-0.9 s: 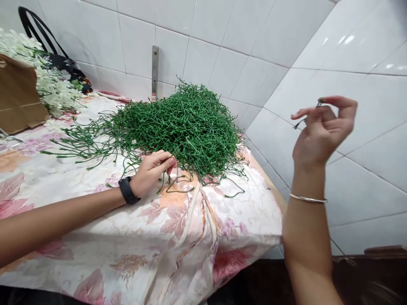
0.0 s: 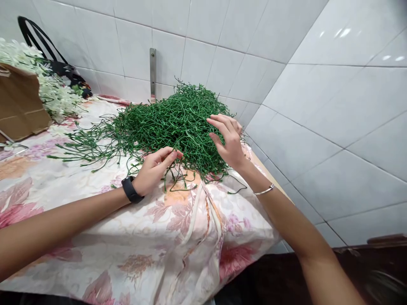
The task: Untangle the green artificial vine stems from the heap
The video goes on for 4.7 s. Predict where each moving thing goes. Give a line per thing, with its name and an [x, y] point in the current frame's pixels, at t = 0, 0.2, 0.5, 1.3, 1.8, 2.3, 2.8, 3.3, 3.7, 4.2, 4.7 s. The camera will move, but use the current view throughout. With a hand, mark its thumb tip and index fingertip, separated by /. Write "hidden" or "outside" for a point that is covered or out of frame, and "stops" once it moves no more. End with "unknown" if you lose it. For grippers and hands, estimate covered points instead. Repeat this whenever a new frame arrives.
green artificial vine stem: [170, 167] [171, 164] [174, 160] [145, 113] [189, 151] [184, 171] [187, 152] [186, 149] [189, 160] [183, 165] [183, 164]
left hand: [178, 153]/[184, 156] [178, 152]/[185, 154] [177, 152]/[185, 153] [152, 127]/[156, 131] [177, 157]/[175, 142] [181, 166]/[182, 149] [182, 168]/[181, 153] [182, 169]/[180, 165] [179, 169]/[180, 164] [181, 171]/[180, 170] [181, 169]/[180, 168]
right hand: [210, 134]/[206, 124] [192, 158]/[192, 157] [187, 159]/[187, 163] [226, 124]/[223, 125] [186, 164]/[186, 158] [185, 168]/[184, 165] [188, 166]/[189, 164] [187, 166]/[186, 165] [185, 169]/[185, 167] [189, 166]/[183, 166] [186, 171]/[182, 166]

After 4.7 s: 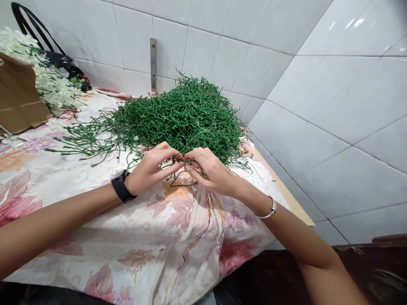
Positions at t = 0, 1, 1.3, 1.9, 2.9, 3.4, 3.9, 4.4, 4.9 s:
green artificial vine stem: [184, 159] [185, 156] [190, 155] [249, 117] hidden hidden hidden hidden hidden
green artificial vine stem: hidden hidden hidden [170, 156] [168, 140] [167, 144] [166, 150] stops
left hand: [182, 164]/[181, 163] [183, 165]/[183, 162] [182, 165]/[181, 167] [183, 163]/[182, 163] [175, 147]/[175, 148] [180, 157]/[181, 155] [182, 160]/[184, 160] stops
right hand: [187, 166]/[183, 161] [190, 164]/[184, 155] [194, 160]/[189, 150] [251, 114]/[252, 107] [194, 155]/[186, 153] [192, 159]/[184, 157] [189, 162]/[180, 159] [186, 167]/[179, 166] [188, 166]/[179, 166]

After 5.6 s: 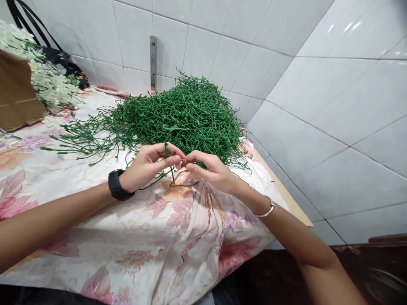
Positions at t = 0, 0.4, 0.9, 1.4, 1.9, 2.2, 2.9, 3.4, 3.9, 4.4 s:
green artificial vine stem: [167, 147] [168, 149] [169, 151] [179, 156] [187, 150] hidden hidden hidden hidden hidden
green artificial vine stem: hidden hidden hidden hidden [162, 182] [156, 178] [153, 139] [149, 138] [211, 148] [222, 127]
left hand: [181, 159]/[185, 158] [184, 160]/[183, 157] [184, 159]/[182, 155] [183, 160]/[185, 161] [186, 160]/[182, 170] [174, 153]/[172, 160] [171, 141]/[171, 136] [167, 138]/[167, 130] [168, 141]/[169, 131] [162, 135]/[164, 130]
right hand: [187, 165]/[185, 166] [184, 171]/[189, 159] [188, 164]/[186, 156] [191, 160]/[185, 159] [201, 154]/[196, 157] [246, 123]/[234, 128] [206, 146]/[203, 134] [198, 151]/[192, 155] [216, 144]/[215, 146] [233, 128]/[228, 125]

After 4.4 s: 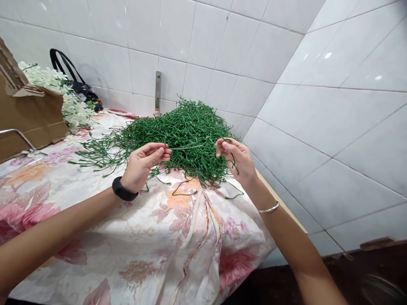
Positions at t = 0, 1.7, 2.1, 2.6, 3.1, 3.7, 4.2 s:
bunch of branching green vine stems: [102, 152] [102, 152] [102, 152] [104, 135] [121, 90] outside [165, 84]
left hand: [166, 150]/[167, 147] [192, 197]/[189, 195] [189, 196]/[190, 196] [188, 198]/[189, 193] [187, 197]/[187, 193] [186, 197]/[184, 196] [184, 189]/[188, 178]
right hand: [222, 144]/[218, 142] [211, 81]/[208, 78] [155, 95]/[152, 95] [103, 118]/[111, 123] unknown

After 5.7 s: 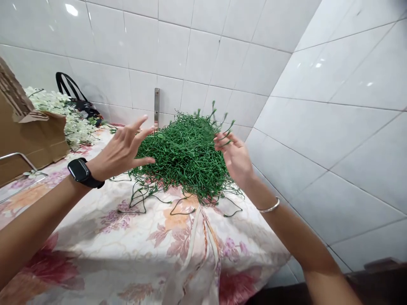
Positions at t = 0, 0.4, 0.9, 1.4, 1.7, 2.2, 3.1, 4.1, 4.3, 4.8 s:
bunch of branching green vine stems: [210, 131] [182, 156] [210, 143] [191, 138] [174, 132] [166, 127] [112, 162] [127, 180] stops
left hand: [154, 163]/[155, 130] [177, 176]/[177, 158] [167, 155]/[164, 151] [129, 138]/[130, 123] [111, 141]/[109, 125] [93, 161]/[63, 133] [136, 144]/[139, 149] [187, 188]/[185, 174] [187, 190]/[192, 171] [186, 188]/[185, 182]
right hand: [218, 139]/[217, 138] [196, 153]/[193, 153] [227, 140]/[226, 138] [238, 134]/[237, 138] [228, 131]/[230, 139] [209, 133]/[207, 138] [172, 238]/[161, 246] [190, 184]/[188, 178] [191, 186]/[188, 180] [192, 188]/[190, 175]

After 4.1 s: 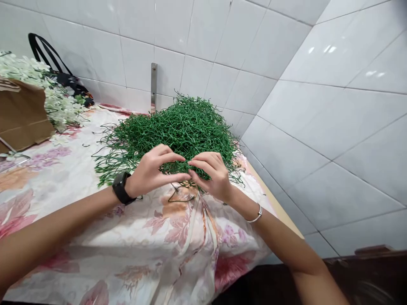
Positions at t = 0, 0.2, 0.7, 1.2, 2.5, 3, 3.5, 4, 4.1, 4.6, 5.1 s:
green artificial vine stem: hidden hidden hidden hidden [192, 175] [259, 133] hidden hidden hidden hidden hidden
left hand: [188, 175]/[186, 161] [188, 177]/[194, 157] [187, 175]/[186, 169] [182, 177]/[183, 171] [187, 183]/[180, 188] [184, 183]/[180, 184] [187, 185]/[185, 172] [184, 181]/[184, 170] [184, 180]/[183, 168] [183, 181]/[182, 174] [184, 182]/[187, 169]
right hand: [192, 171]/[190, 165] [192, 173]/[190, 167] [194, 176]/[193, 161] [191, 178]/[184, 168] [197, 168]/[195, 153] [264, 123]/[269, 112] [199, 164]/[197, 151] [188, 181]/[189, 181] [190, 180]/[191, 181] [188, 180]/[188, 176] [194, 178]/[192, 154]

